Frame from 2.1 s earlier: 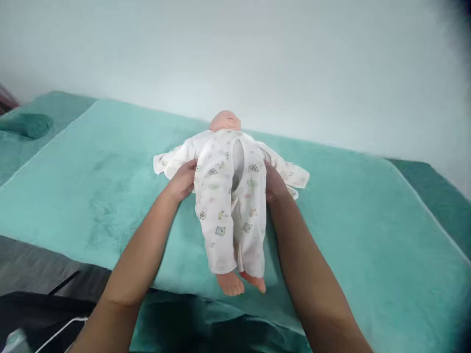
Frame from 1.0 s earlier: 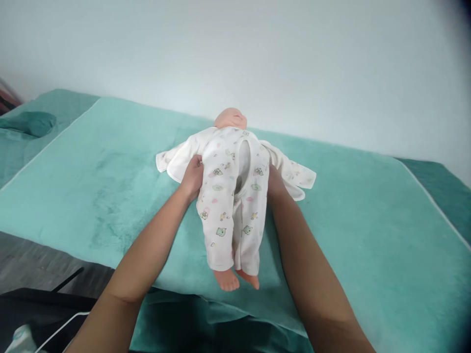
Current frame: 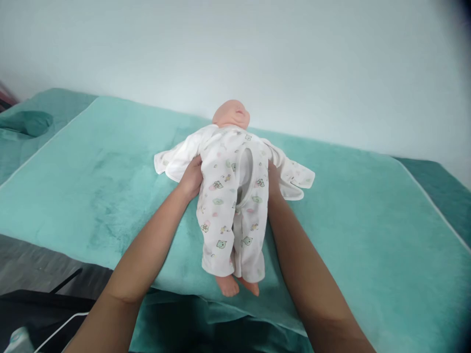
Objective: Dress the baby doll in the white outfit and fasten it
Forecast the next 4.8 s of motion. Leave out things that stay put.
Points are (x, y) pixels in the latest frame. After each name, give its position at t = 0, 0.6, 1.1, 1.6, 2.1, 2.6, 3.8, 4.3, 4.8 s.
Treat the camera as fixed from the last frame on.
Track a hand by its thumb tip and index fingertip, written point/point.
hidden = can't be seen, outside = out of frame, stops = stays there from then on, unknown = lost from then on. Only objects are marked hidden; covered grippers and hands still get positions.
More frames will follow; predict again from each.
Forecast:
white printed baby pants: (234, 198) (232, 195) (229, 194) (231, 205) (227, 204) (226, 208) (225, 214) (233, 212) (228, 213)
left hand: (217, 162)/(218, 158) (214, 160)/(216, 157) (200, 147)/(211, 149) (189, 233)/(189, 217) (226, 272)/(223, 250) (207, 275)/(205, 263) (204, 274)/(199, 260) (188, 278)/(188, 274) (175, 223)/(179, 215)

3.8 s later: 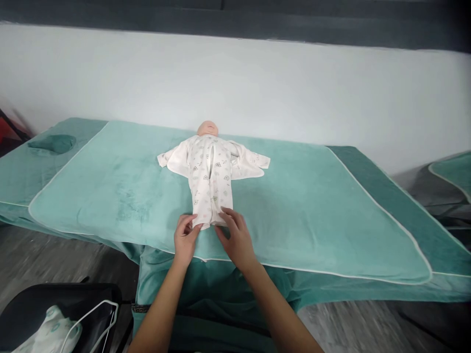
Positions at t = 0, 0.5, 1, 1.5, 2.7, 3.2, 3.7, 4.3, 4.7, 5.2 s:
left hand: (201, 223)/(198, 217) (191, 227)/(191, 226) (179, 197)/(182, 191) (186, 186)/(189, 178) (191, 180)/(193, 176) (195, 181)/(198, 173) (200, 186)/(204, 180) (194, 180)/(193, 181) (189, 179)/(190, 184) (177, 180)/(184, 179)
right hand: (219, 226)/(217, 218) (250, 228)/(250, 227) (242, 187)/(240, 182) (217, 138)/(211, 138) (226, 180)/(225, 183) (226, 186)/(222, 184) (223, 188)/(219, 184) (226, 184)/(224, 186) (233, 187)/(234, 195) (256, 175)/(261, 170)

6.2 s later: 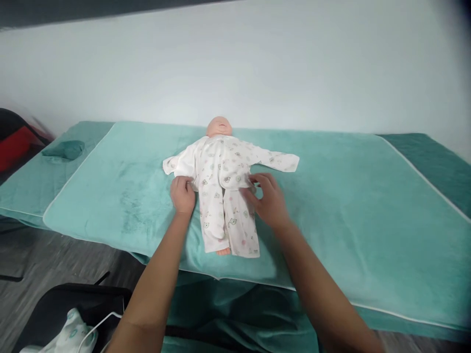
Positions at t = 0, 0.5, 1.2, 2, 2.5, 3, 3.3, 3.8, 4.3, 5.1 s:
white printed baby shirt: (224, 160) (221, 164) (213, 164) (217, 163) (223, 167) stops
left hand: (186, 185)/(192, 182) (184, 182)/(184, 175) (185, 180)/(180, 173) (230, 195)/(246, 196) (212, 143)/(215, 137) (219, 135)/(223, 136) (219, 138)/(223, 138) (218, 135)/(221, 137) (220, 132)/(222, 133) (223, 133)/(225, 133)
right hand: (243, 189)/(245, 177) (251, 200)/(249, 202) (218, 146)/(224, 147) (225, 142)/(227, 146) (231, 136)/(232, 139) (230, 134)/(232, 138) (232, 133)/(234, 137) (232, 133)/(232, 137) (231, 132)/(231, 136) (228, 135)/(227, 136)

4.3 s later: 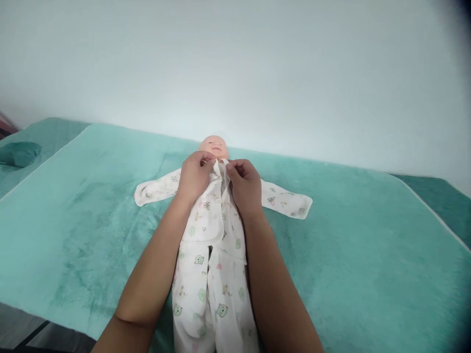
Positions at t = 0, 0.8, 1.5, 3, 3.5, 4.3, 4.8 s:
left hand: (213, 161)/(216, 161) (218, 163)/(220, 162) (212, 164)/(217, 159) (214, 182)/(218, 181) (213, 184)/(215, 185) stops
right hand: (228, 165)/(227, 169) (223, 169)/(222, 169) (223, 171)/(223, 168) (219, 176)/(222, 184) (220, 175)/(225, 184) (223, 176)/(224, 183) (219, 183)/(220, 179)

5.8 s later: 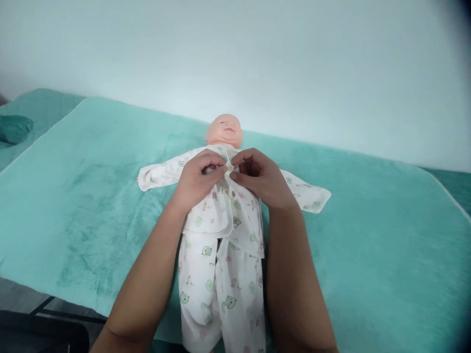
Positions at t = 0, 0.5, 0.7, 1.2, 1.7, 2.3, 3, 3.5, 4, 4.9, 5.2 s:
white printed baby shirt: (226, 197) (226, 197) (226, 197) (226, 195) (223, 197) (228, 199) (230, 207) stops
left hand: (225, 167)/(226, 171) (225, 167)/(224, 170) (225, 168)/(224, 170) (226, 177)/(222, 186) (222, 191)/(219, 195) (232, 198)/(231, 200) (237, 198)/(234, 197) (236, 192)/(233, 190) (236, 195)/(233, 188) (237, 194)/(233, 189) (234, 191)/(234, 190)
right hand: (230, 175)/(235, 167) (232, 171)/(233, 165) (232, 168)/(232, 166) (229, 192)/(248, 198) (232, 198)/(241, 204) (243, 188)/(246, 197) (243, 192)/(240, 203) (236, 201)/(237, 197) stops

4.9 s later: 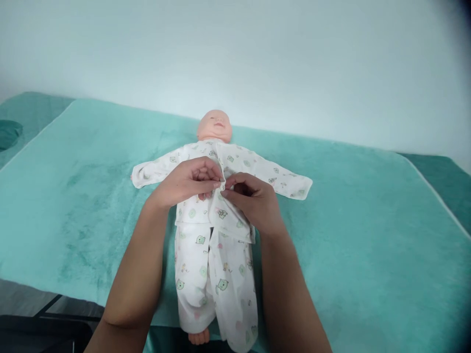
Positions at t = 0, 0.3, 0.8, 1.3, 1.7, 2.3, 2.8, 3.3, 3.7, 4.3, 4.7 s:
white printed baby shirt: (218, 195) (218, 194) (216, 195) (217, 195) (217, 194) (212, 191) (212, 194) (211, 196) (212, 197) (213, 197) (211, 185)
left hand: (223, 184)/(220, 180) (221, 182)/(221, 181) (221, 183)/(222, 183) (224, 189)/(222, 186) (221, 184)/(218, 189) (187, 204)/(179, 207) (174, 229)/(178, 224) (166, 233)/(167, 234) (173, 233)/(175, 224) (157, 220)/(161, 216) (141, 183)/(130, 166)
right hand: (223, 191)/(225, 188) (223, 190)/(224, 191) (222, 189)/(224, 190) (223, 188)/(226, 188) (230, 181)/(233, 183) (236, 185)/(240, 171) (245, 252)/(243, 238) (249, 247)/(246, 243) (250, 245)/(251, 241) (249, 244)/(250, 257) (251, 225)/(250, 227)

